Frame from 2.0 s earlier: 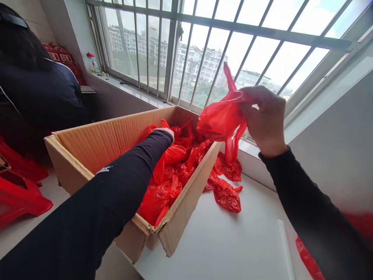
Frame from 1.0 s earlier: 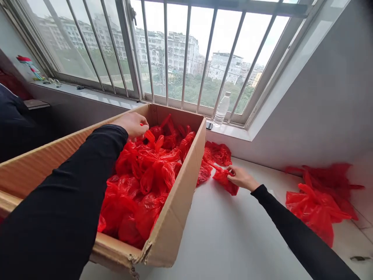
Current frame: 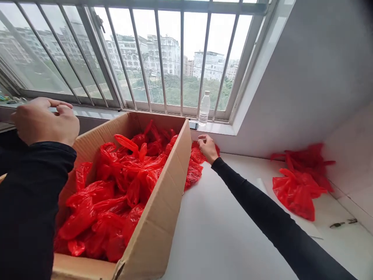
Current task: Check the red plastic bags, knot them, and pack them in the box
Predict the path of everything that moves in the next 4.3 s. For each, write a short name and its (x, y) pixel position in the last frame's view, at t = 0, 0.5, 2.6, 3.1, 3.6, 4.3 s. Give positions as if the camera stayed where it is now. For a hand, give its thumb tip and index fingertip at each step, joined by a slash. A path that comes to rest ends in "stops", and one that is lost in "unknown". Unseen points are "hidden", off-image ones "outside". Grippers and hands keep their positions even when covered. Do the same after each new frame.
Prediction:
knotted red plastic bag: (197, 152) (197, 152) (198, 168) (211, 128) hidden hidden
right hand: (199, 140)/(197, 138) (188, 176)/(188, 171) (197, 168)/(199, 164) (218, 121)/(219, 120) (106, 173)/(108, 148) (208, 153)/(209, 150)

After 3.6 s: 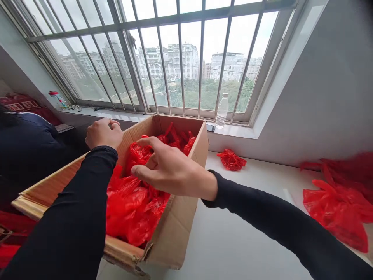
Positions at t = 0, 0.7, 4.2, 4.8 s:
left hand: (117, 127)/(119, 125) (122, 125)/(125, 125) (208, 149)/(190, 152) (233, 156)/(214, 161)
right hand: (140, 165)/(140, 145) (225, 154)/(226, 151) outside unknown

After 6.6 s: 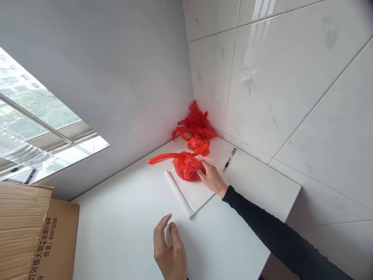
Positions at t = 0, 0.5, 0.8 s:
large red plastic bag with long handles: (188, 167) (162, 218) (159, 222)
left hand: (172, 222)/(169, 216) (138, 238)/(150, 215) (147, 234)/(147, 219)
right hand: (198, 168)/(196, 169) (167, 225)/(162, 217) (166, 224)/(164, 219)

